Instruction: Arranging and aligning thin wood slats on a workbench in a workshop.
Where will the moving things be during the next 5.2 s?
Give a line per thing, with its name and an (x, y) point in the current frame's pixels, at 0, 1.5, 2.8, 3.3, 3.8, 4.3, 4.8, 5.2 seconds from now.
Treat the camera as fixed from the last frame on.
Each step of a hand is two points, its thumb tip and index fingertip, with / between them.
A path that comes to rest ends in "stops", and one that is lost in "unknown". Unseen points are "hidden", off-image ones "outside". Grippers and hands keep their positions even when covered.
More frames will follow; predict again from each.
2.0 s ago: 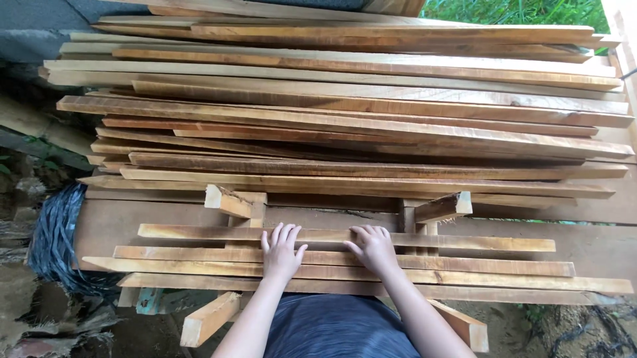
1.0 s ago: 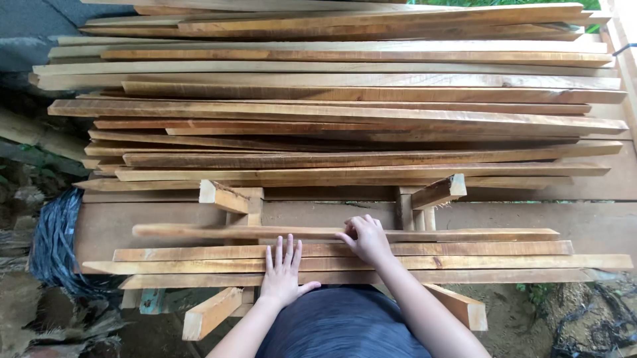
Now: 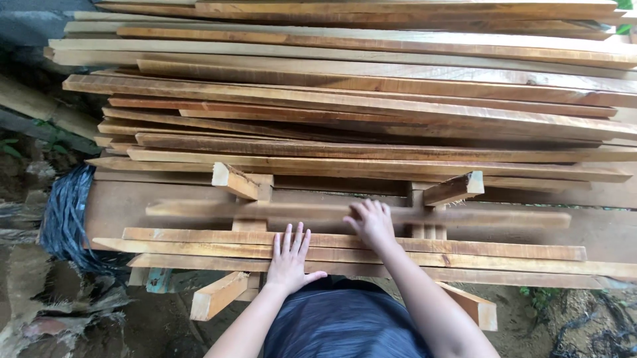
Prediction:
blunt orange wood slat: (353, 243) (324, 243) (350, 270) (350, 270) (350, 269) (362, 271) stops
brown wood slat with grey tip: (370, 271) (370, 271) (382, 244) (374, 263) (359, 262) (357, 265) (353, 260) (350, 258)
left hand: (326, 276)/(305, 229) (342, 278)/(341, 274) (320, 248)/(320, 228) (319, 255)/(312, 239) (314, 275)/(314, 268) (323, 279)/(318, 246) (326, 273)/(326, 254) (323, 276)/(317, 242)
right hand: (343, 222)/(351, 208) (341, 257)/(358, 242) (368, 248)/(374, 231) (358, 254)/(369, 241) (344, 254)/(351, 247) (345, 281)/(347, 249) (339, 256)/(360, 254) (334, 268)/(360, 258)

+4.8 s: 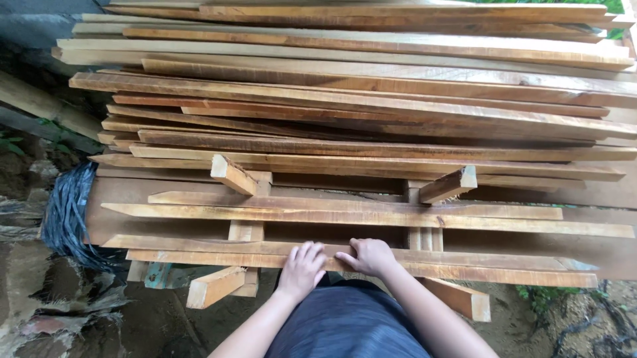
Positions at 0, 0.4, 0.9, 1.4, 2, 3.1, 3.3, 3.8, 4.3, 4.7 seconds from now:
long pale pointed wood slat: (365, 218) (365, 218) (365, 218) (365, 218) (365, 218) (365, 218) (365, 218) (365, 218) (364, 222) (361, 237)
left hand: (324, 271)/(324, 252) (321, 275)/(316, 241) (321, 276)/(315, 239) (321, 277)/(315, 237) (323, 276)/(314, 241) (325, 274)/(317, 241) (324, 274)/(317, 240) (326, 274)/(318, 242) (321, 243)/(311, 215) (321, 252)/(306, 225)
right hand: (337, 254)/(358, 253) (332, 266)/(358, 257) (337, 259)/(355, 249) (339, 256)/(348, 240) (331, 260)/(354, 256) (344, 253)/(355, 248) (344, 255)/(356, 245) (336, 260)/(361, 256) (360, 234)/(369, 212) (356, 243)/(368, 224)

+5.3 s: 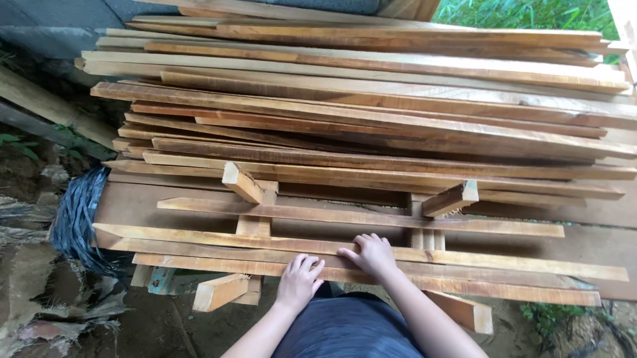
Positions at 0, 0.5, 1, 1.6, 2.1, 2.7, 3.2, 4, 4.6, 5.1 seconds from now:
short pointed wood slat: (359, 218) (359, 218) (359, 218) (359, 218) (359, 218) (359, 218) (359, 218) (348, 238) (346, 236) (346, 231)
left hand: (321, 283)/(320, 262) (321, 283)/(321, 263) (322, 283)/(321, 263) (322, 283)/(322, 262) (322, 283)/(321, 261) (322, 282)/(321, 255) (320, 284)/(319, 240) (319, 282)/(322, 250) stops
right hand: (341, 252)/(358, 246) (343, 249)/(355, 245) (345, 247)/(355, 244) (336, 250)/(353, 249) (332, 254)/(356, 251) (335, 255)/(359, 247) (337, 248)/(354, 242) (332, 238)/(340, 230) (332, 236)/(346, 228) (333, 237)/(346, 233)

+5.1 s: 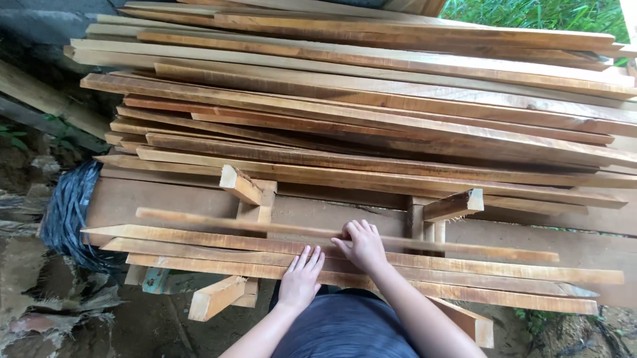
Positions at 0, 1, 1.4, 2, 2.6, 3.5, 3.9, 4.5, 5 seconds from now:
left hand: (319, 284)/(322, 253) (318, 287)/(321, 255) (319, 292)/(319, 233) (319, 290)/(318, 230) (316, 288)/(320, 229) (311, 284)/(319, 238) (311, 288)/(317, 242) (312, 290)/(318, 243) (325, 281)/(316, 236)
right hand: (332, 240)/(346, 236) (331, 240)/(345, 235) (329, 245)/(344, 239) (326, 273)/(347, 230) (337, 292)/(341, 232) (326, 266)/(343, 228) (334, 245)/(343, 230) (340, 236)/(346, 221) (341, 255)/(351, 244)

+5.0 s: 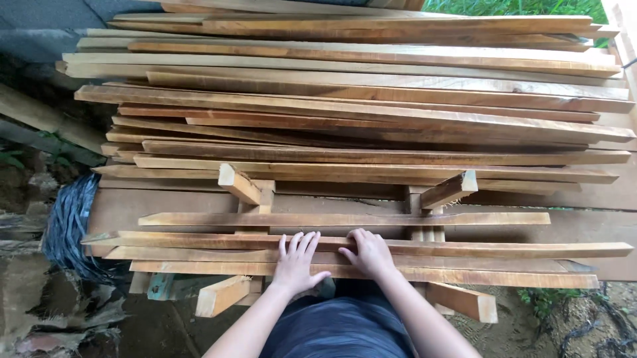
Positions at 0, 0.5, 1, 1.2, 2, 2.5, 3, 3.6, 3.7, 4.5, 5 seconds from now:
long reddish-tan wood slat: (353, 110) (353, 110) (353, 110) (353, 110) (353, 110) (353, 110) (353, 117) (351, 136) (350, 139) (355, 142) (355, 142)
tan wood slat with dark patch: (388, 94) (388, 94) (388, 94) (388, 94) (388, 94) (388, 94) (388, 94) (388, 94) (388, 94) (373, 112) (371, 96)
left hand: (328, 276)/(315, 233) (324, 263)/(313, 231) (327, 253)/(313, 237) (325, 261)/(310, 238) (332, 203)/(326, 198) (322, 162)/(316, 158) (306, 138)/(301, 110) (312, 155)/(303, 124) (321, 152)/(303, 125) (317, 124)/(304, 104) (308, 105)/(310, 75)
right hand: (341, 249)/(351, 238) (338, 248)/(350, 239) (341, 230)/(355, 212) (342, 230)/(354, 217) (350, 199)/(356, 194) (373, 148)/(383, 134) (381, 143)/(388, 117) (372, 156)/(388, 139) (373, 152)/(389, 138) (382, 124)/(399, 108) (420, 121)/(431, 98)

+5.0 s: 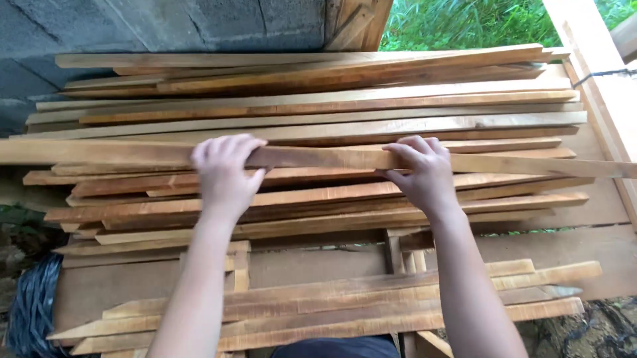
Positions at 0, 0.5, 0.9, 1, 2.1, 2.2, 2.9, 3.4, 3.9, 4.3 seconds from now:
long pale pointed wood slat: (328, 302) (328, 302) (328, 302) (328, 302) (334, 296) (334, 295) (327, 306) (337, 334) (340, 328) (334, 328)
tan wood slat with dark patch: (323, 158) (335, 283) (348, 257) (337, 257) stops
left hand: (266, 167)/(262, 141) (278, 299)/(267, 277) (285, 269)/(278, 255) (286, 268)/(280, 256) (312, 302)/(299, 280) (313, 302)/(301, 281) (313, 306)/(302, 290) (312, 334)/(308, 313) (308, 328)/(308, 309) (316, 331)/(308, 312)
right hand: (379, 172)/(387, 149) (357, 289)/(360, 266) (346, 265)/(348, 247) (347, 266)/(347, 249) (337, 294)/(341, 282) (338, 296)/(343, 281) (342, 306)/(352, 282) (352, 331)/(351, 309) (354, 329)/(354, 306) (342, 328)/(350, 309)

